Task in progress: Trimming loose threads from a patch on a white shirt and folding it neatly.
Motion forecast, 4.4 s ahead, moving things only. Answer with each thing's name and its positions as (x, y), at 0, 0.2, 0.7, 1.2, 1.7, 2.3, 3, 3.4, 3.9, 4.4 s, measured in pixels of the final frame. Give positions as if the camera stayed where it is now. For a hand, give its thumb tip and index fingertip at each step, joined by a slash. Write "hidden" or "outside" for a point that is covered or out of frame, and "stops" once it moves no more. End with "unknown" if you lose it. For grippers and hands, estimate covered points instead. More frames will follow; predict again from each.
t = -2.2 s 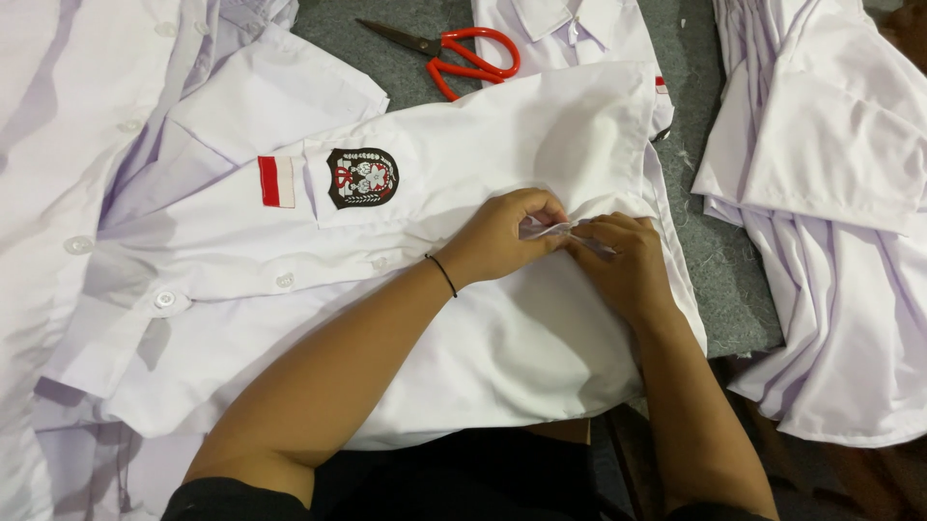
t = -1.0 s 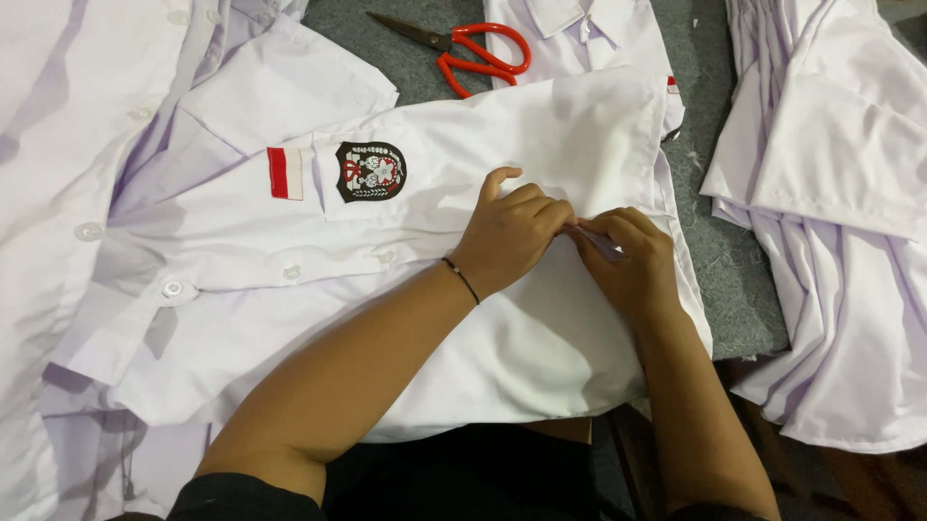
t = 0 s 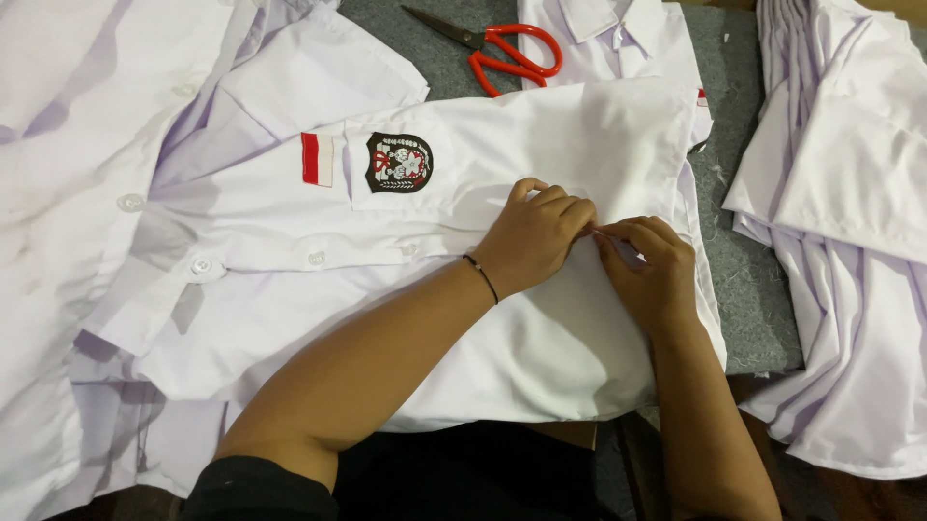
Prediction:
white shirt with black crest patch: (437, 245) (438, 247) (440, 248) (439, 248) (437, 250) (432, 251) (425, 251) (418, 251) (410, 251) (419, 252)
red-handled scissors: (487, 46) (487, 46) (487, 46) (487, 46) (487, 46) (487, 46) (487, 46) (485, 48) outside (536, 142)
left hand: (574, 222)/(590, 220) (573, 227)/(589, 222) (571, 232)/(591, 227) (563, 217)/(573, 203) (400, 217)/(411, 211) (422, 209)/(412, 208) (406, 204)/(409, 218) (404, 192)/(402, 203) (404, 199)/(396, 191) (404, 196)/(399, 201)
right hand: (600, 234)/(605, 232) (598, 237)/(602, 233) (604, 231)/(610, 236) (598, 235)/(607, 235) (599, 240)/(606, 237) (593, 239)/(598, 236) (545, 97)/(549, 104) (506, 86)/(514, 48) (555, 27)/(574, 8) (521, 203)/(553, 144)

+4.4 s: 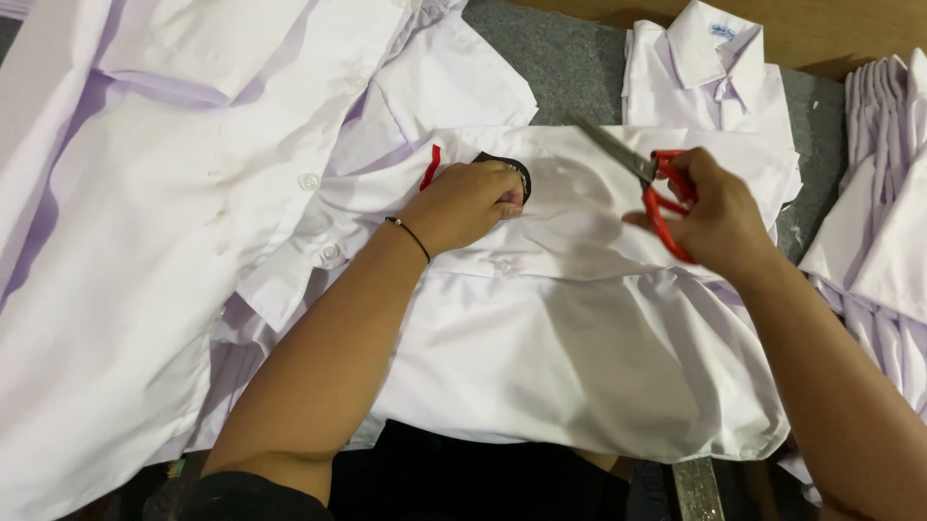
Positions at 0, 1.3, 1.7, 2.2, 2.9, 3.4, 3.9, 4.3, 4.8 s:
white shirt with black crest patch: (529, 265) (523, 266) (521, 266) (525, 265) (525, 265) (531, 266) (542, 292) stops
red-handled scissors: (652, 177) (617, 243) (619, 245) (643, 112) (595, 68) (597, 76) stops
left hand: (516, 208)/(509, 211) (506, 196)/(511, 210) (492, 192)/(506, 199) (491, 124)/(487, 146) (497, 133)/(496, 137) (495, 193)/(497, 173) (503, 265)/(522, 260) (466, 221)/(480, 196) (506, 221)/(499, 176)
right hand: (630, 233)/(670, 181) (612, 282)/(642, 242) (614, 280)/(645, 244) (628, 130)/(657, 114) (590, 86)/(611, 82) (565, 198)/(562, 172) (569, 220)/(563, 189) (580, 235)/(549, 206) (597, 224)/(596, 198)

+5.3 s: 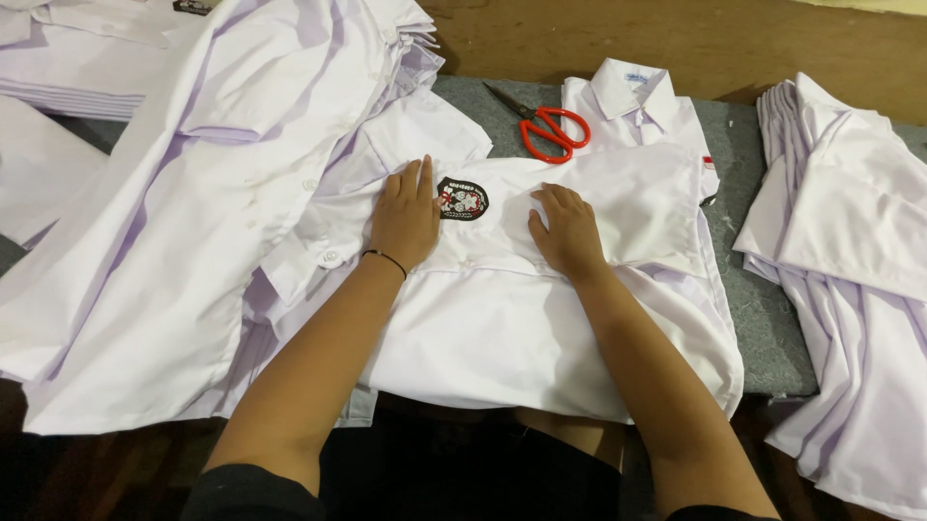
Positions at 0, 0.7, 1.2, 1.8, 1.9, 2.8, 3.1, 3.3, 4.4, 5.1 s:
white shirt with black crest patch: (488, 265) (486, 261) (487, 259) (481, 249) (480, 247) (467, 223) stops
red-handled scissors: (536, 119) (536, 119) (536, 119) (536, 119) (532, 115) (582, 126) (570, 182) (566, 193) (554, 203) (574, 196)
left hand: (439, 200)/(431, 162) (444, 188)/(440, 173) (442, 178)/(441, 181) (442, 182)/(438, 167) (442, 185)/(435, 166) (452, 162)/(448, 158) (455, 164)/(447, 160) (455, 165)/(443, 163) (450, 162)/(430, 173) (452, 168)/(447, 155)
right hand: (536, 212)/(535, 197) (536, 211)/(535, 197) (536, 209)/(535, 196) (552, 153)/(553, 136) (555, 144)/(558, 125) (554, 148)/(590, 142) (543, 207)/(566, 175) (541, 223)/(571, 181) (536, 217)/(566, 184) (550, 217)/(583, 180)

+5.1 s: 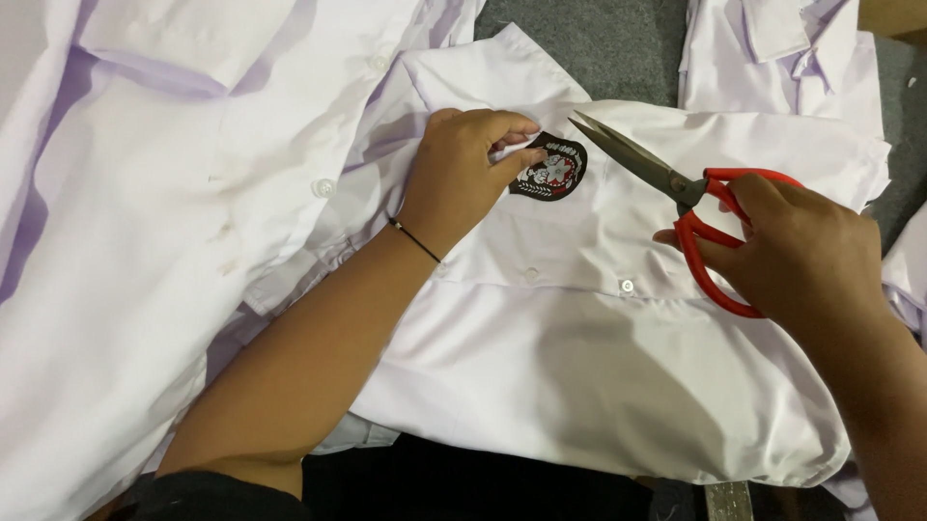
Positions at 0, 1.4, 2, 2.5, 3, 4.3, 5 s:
red-handled scissors: (692, 195) (655, 203) (653, 202) (658, 203) (686, 172) (639, 202) (642, 204)
left hand: (541, 155)/(536, 133) (541, 160)/(530, 106) (539, 158)/(529, 104) (542, 159)/(527, 108) (534, 152)/(526, 135) (549, 166)/(509, 80) (547, 167)/(509, 85)
right hand: (667, 240)/(733, 195) (633, 236)/(696, 211) (634, 239)/(693, 207) (636, 235)/(696, 218) (637, 240)/(709, 167) (607, 255)/(672, 216) (614, 244)/(686, 221)

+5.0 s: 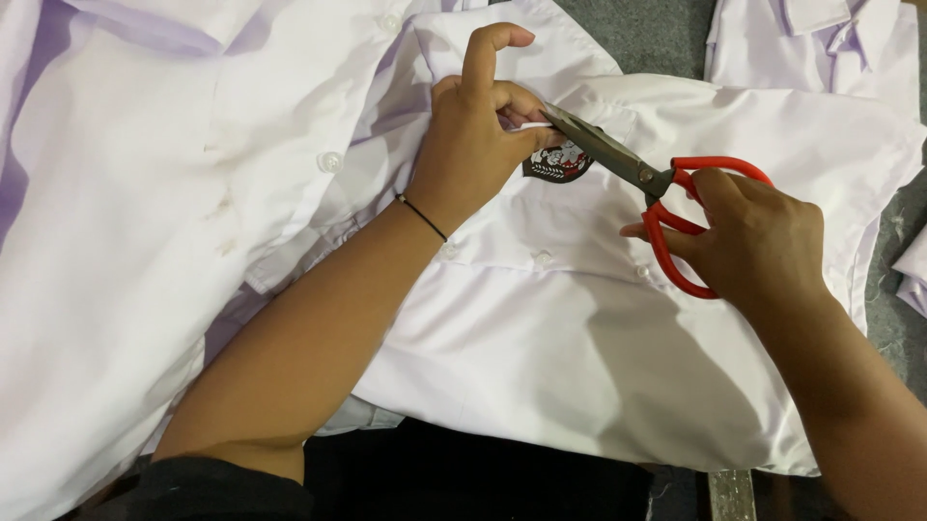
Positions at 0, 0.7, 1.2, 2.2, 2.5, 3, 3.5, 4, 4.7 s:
white shirt with black crest patch: (572, 260) (572, 260) (572, 259) (581, 264) (581, 264) (597, 306) (603, 329) (610, 352) (620, 382)
red-handled scissors: (660, 187) (670, 185) (734, 46) (652, 4) outside stops
left hand: (567, 145)/(531, 52) (564, 142)/(521, 63) (562, 131)/(559, 116) (534, 67)/(519, 110) (547, 94)/(530, 129) (400, 348)/(416, 325) (321, 401)/(258, 338) (367, 457)/(346, 380) (299, 472)/(327, 473)
right hand: (631, 228)/(709, 206) (641, 219)/(713, 203) (700, 75)/(764, 82) (669, 31)/(692, 4) (702, 163)/(717, 134) outside/(668, 492) outside/(801, 511) outside outside

